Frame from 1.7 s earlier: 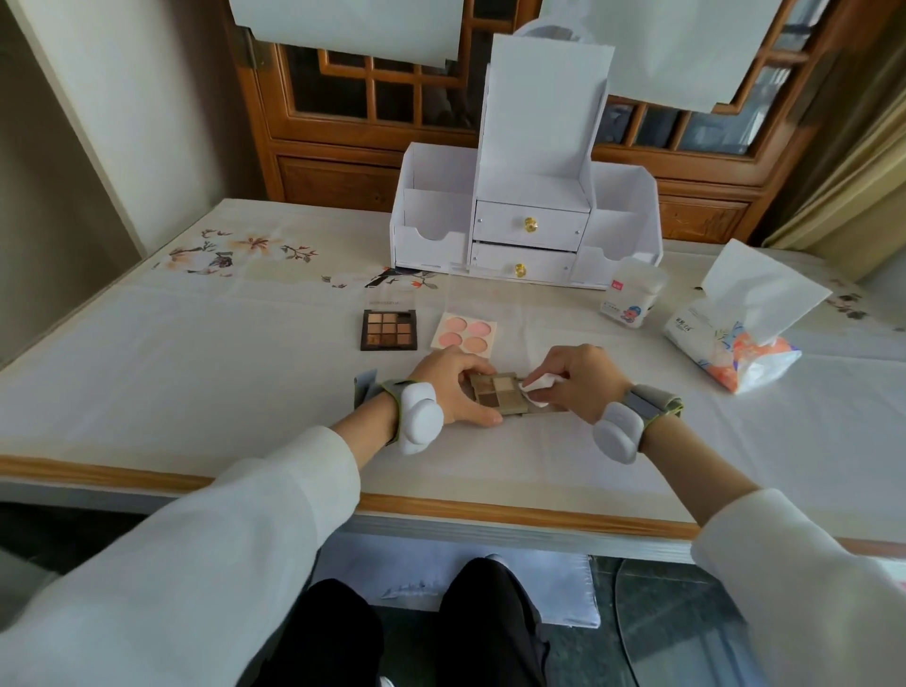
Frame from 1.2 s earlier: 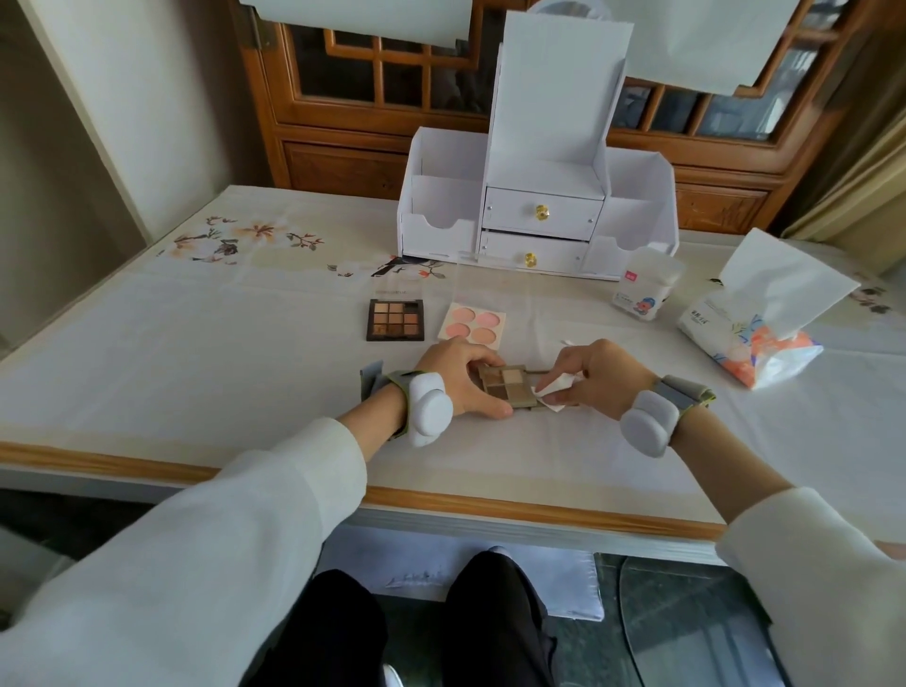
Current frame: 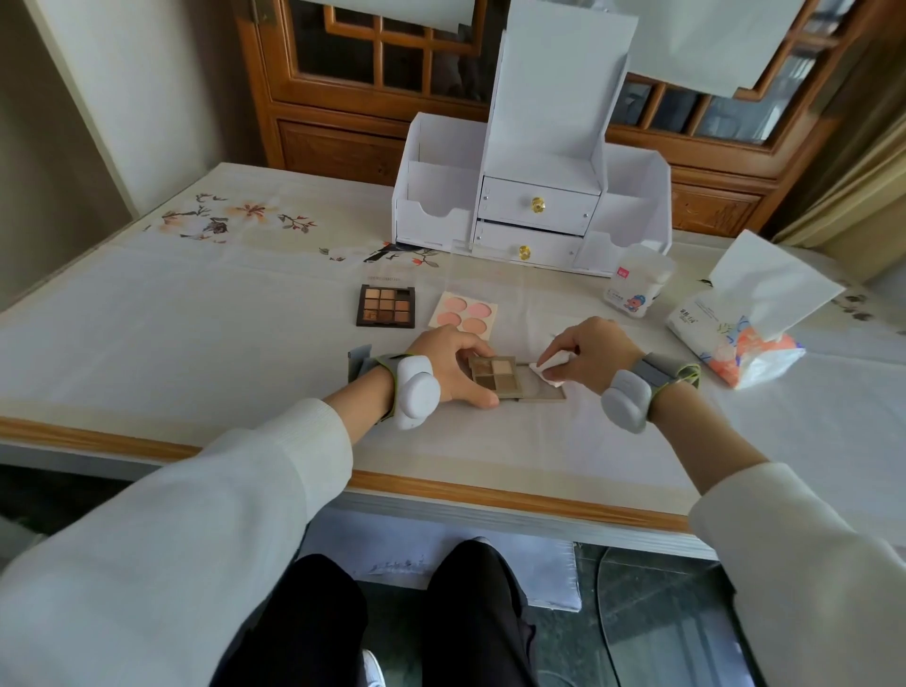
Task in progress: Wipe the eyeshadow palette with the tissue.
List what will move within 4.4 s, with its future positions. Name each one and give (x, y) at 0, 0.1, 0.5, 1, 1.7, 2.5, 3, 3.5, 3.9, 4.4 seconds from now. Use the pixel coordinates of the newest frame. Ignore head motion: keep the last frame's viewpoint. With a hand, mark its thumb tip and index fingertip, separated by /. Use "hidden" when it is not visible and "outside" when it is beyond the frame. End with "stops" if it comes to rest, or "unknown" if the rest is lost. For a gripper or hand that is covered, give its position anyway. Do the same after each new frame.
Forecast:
small taupe eyeshadow palette with clear lid: (495, 375) (495, 376) (497, 377) (496, 377) (497, 377) (496, 378) (497, 376) (485, 353) (510, 310) (527, 315)
crumpled white tissue: (551, 370) (550, 368) (537, 378) (536, 377) (534, 371) (536, 367) (548, 378) (596, 366) stops
left hand: (497, 401)/(494, 356) (497, 401)/(494, 356) (497, 400)/(494, 356) (500, 404)/(496, 357) (496, 402)/(496, 356) (496, 402)/(495, 359) (499, 403)/(494, 359) (494, 384)/(481, 333) (527, 338)/(503, 292) (549, 337)/(515, 295)
right hand: (545, 374)/(538, 366) (543, 371)/(534, 364) (526, 389)/(530, 383) (526, 381)/(529, 376) (527, 371)/(523, 365) (525, 371)/(523, 365) (543, 381)/(538, 373) (599, 355)/(619, 332) (607, 284)/(563, 311) (568, 267)/(535, 268)

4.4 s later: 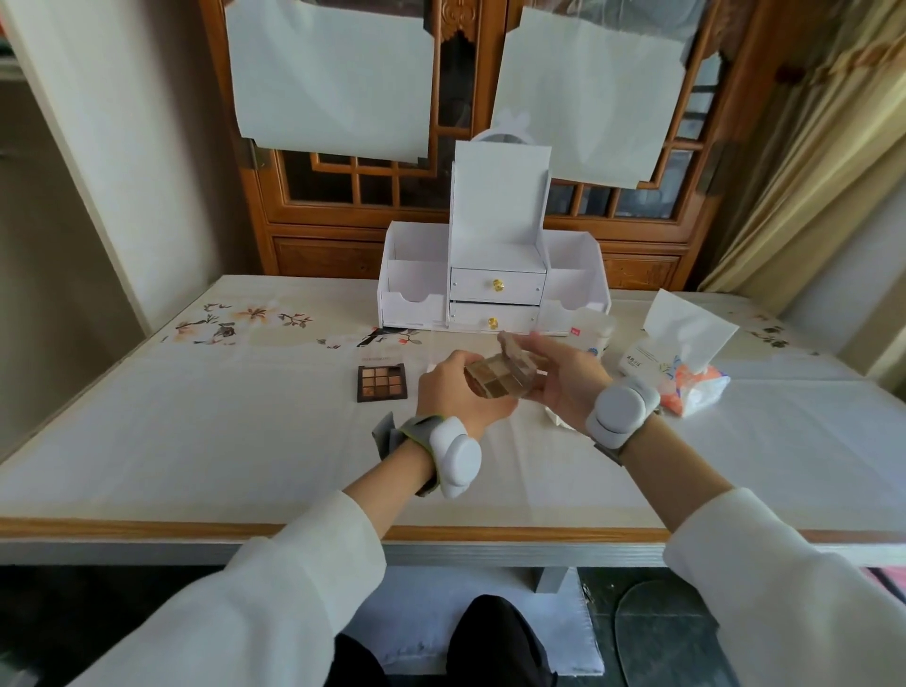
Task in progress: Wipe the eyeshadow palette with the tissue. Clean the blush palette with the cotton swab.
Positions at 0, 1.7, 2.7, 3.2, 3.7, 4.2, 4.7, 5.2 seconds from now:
small taupe eyeshadow palette with clear lid: (497, 377) (510, 349) stops
four-pan pink blush palette: hidden (465, 380) (464, 428) (464, 428) (464, 428) (464, 428) (464, 428) (453, 418)
cotton swab: hidden (537, 398) hidden hidden (542, 395) (552, 334) (525, 343) (502, 351)
left hand: (517, 392)/(487, 362) (462, 375)/(473, 369) (416, 390)/(419, 380) (431, 400)/(431, 397) (421, 396)/(425, 397) (425, 394)/(430, 391) (425, 388)/(437, 390) (415, 379)/(426, 379)
right hand: (524, 336)/(499, 339) (520, 351)/(527, 354) (474, 372)/(467, 377) (537, 373)/(530, 368) (553, 391)/(555, 397) (549, 339)/(539, 334) (530, 342)/(524, 349) (518, 337)/(512, 344)

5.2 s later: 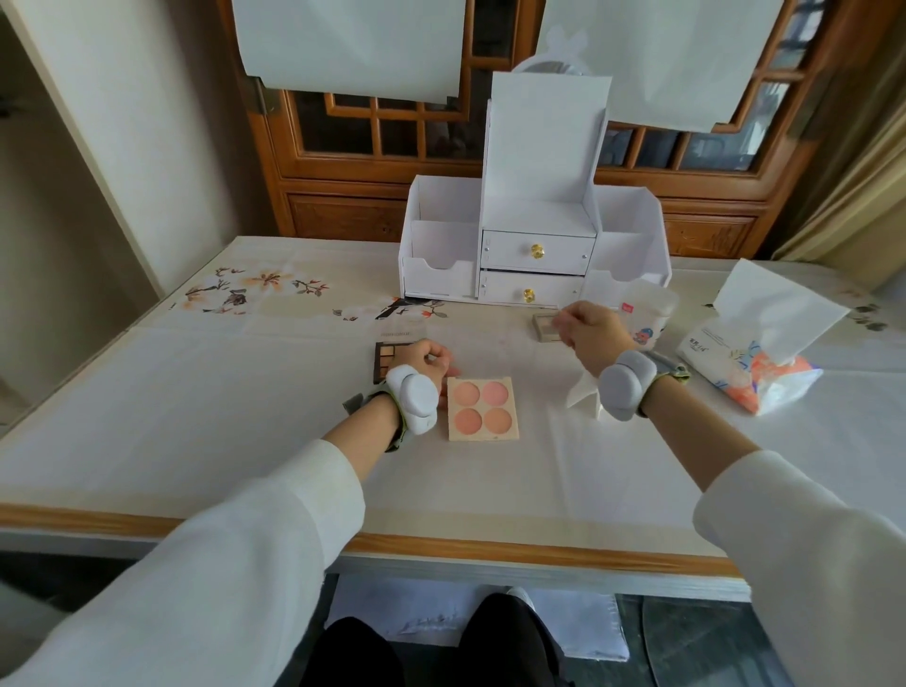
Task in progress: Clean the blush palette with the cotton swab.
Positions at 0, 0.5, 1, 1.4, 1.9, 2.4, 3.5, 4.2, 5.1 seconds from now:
four-pan pink blush palette: (481, 408) (478, 381) (475, 364) (481, 362) (483, 356) (494, 368) stops
cotton swab: (539, 329) (511, 339) (516, 336) (514, 339) (529, 322) (504, 325) (493, 337) (488, 343) (484, 349)
left hand: (439, 359)/(451, 361) (432, 346)/(443, 351) (432, 332)/(473, 339) (438, 323)/(481, 320) (441, 316)/(491, 314) (458, 324)/(510, 338) (468, 327)/(523, 349) (464, 331)/(516, 339) (459, 333)/(509, 337)
right hand: (561, 315)/(553, 323) (505, 348)/(505, 366) (508, 349)/(503, 357) (522, 359)/(506, 364) (546, 336)/(525, 325) (532, 334)/(515, 325) (523, 342)/(513, 337) (519, 350)/(507, 343) (513, 356)/(504, 350)

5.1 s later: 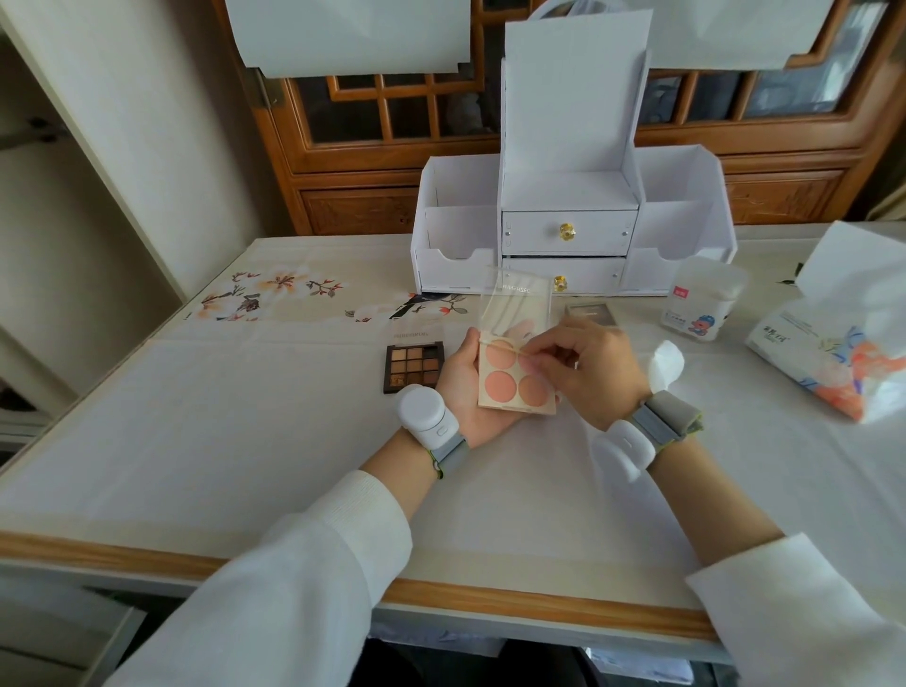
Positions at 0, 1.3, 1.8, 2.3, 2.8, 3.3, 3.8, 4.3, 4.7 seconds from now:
cotton swab: (507, 348) (504, 365) (503, 368) (508, 368) (508, 371) (508, 373) (504, 383) (511, 394) (516, 378)
left hand: (476, 332)/(534, 334) (472, 333)/(535, 340) (469, 334)/(529, 337) (465, 334)/(524, 332) (464, 335)/(521, 330) (465, 333)/(524, 335) (459, 333)/(520, 329) stops
right hand: (539, 357)/(527, 350) (536, 374)/(524, 365) (535, 377)/(525, 372) (538, 374)/(528, 369) (541, 375)/(531, 372) (539, 378)/(527, 377) (532, 384)/(519, 380) (538, 390)/(523, 384) (547, 373)/(537, 372)

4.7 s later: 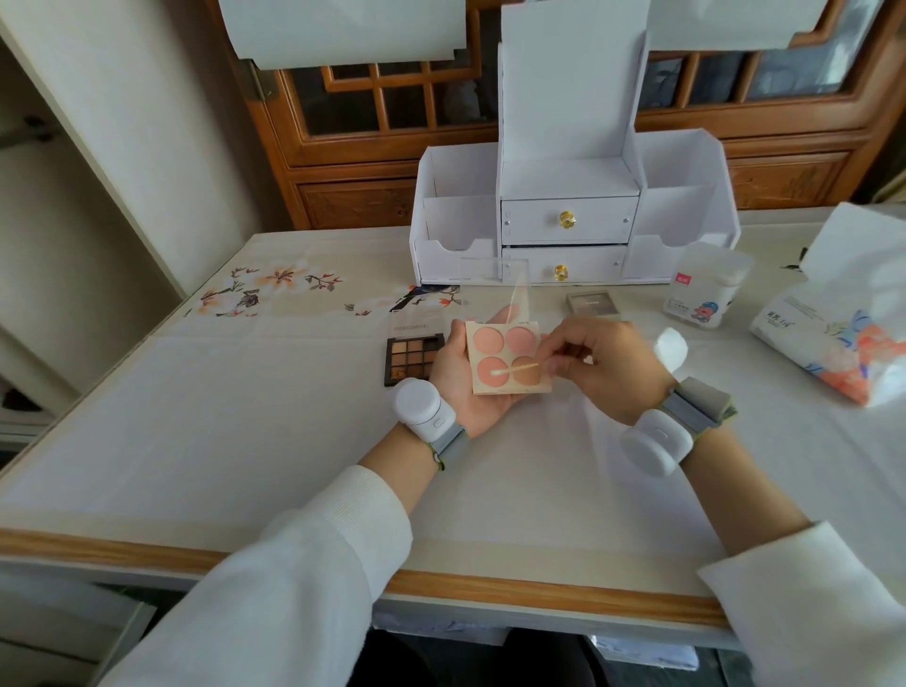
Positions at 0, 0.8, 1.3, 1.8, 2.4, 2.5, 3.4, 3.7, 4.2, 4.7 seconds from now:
cotton swab: (517, 368) (540, 335) (536, 349) (533, 356) (526, 356) (528, 356) (534, 357) (544, 353) stops
right hand: (548, 362)/(538, 362) (573, 336)/(565, 336) (573, 344)/(562, 344) (567, 353)/(557, 351) (563, 354)/(551, 352) (564, 352)/(552, 350) (571, 349)/(563, 350) stops

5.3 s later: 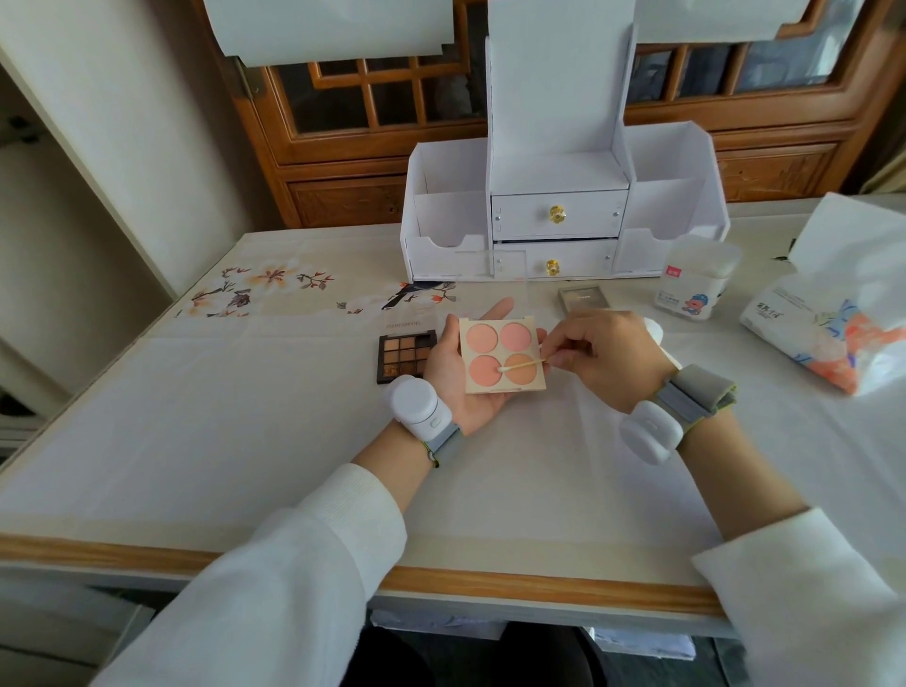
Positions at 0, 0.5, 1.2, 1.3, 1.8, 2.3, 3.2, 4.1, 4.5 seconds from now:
cotton swab: (524, 364) (529, 373) (551, 318) (556, 317) (547, 329) (552, 326) (548, 339) (540, 350) (535, 351)
right hand: (559, 355)/(546, 355) (558, 361)/(545, 359) (582, 325)/(571, 324) (592, 320)/(580, 318) (581, 330)/(570, 328) (592, 326)/(573, 330) (590, 330)/(573, 345) (576, 336)/(560, 348) (570, 336)/(556, 344)

